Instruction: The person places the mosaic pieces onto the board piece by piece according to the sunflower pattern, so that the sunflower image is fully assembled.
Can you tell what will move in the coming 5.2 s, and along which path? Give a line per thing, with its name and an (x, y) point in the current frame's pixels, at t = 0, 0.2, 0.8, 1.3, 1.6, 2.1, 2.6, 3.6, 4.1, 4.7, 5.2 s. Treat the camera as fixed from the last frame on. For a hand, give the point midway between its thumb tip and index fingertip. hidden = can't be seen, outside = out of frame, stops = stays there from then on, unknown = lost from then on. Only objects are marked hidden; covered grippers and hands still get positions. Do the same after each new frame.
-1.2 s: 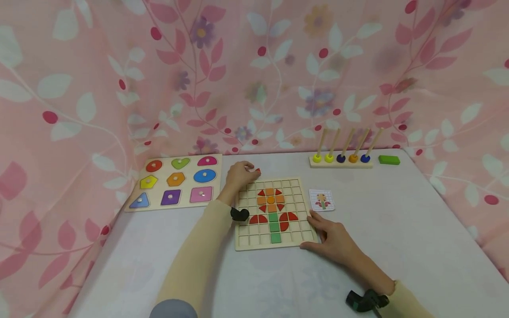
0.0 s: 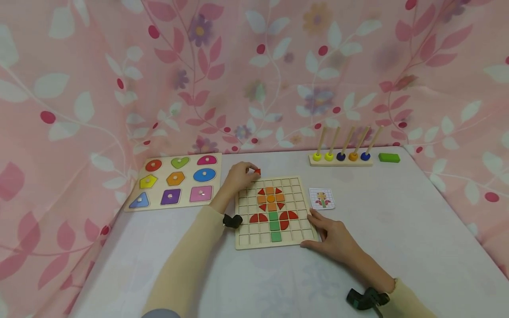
red quarter-circle mosaic piece: (257, 171) (257, 177) (257, 225) (263, 231) (263, 231) (260, 230) (260, 229) (265, 229) stops
left hand: (257, 172) (258, 179) (257, 229) (259, 230) (263, 233) (260, 232) (261, 233) (263, 231) (263, 230) (254, 219) (249, 221)

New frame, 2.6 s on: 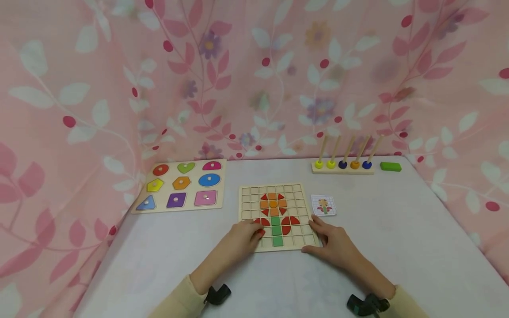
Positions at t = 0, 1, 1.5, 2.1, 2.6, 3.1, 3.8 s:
left hand: (263, 236) (265, 235) (265, 233) (256, 222) (252, 225) (260, 222) (249, 214)

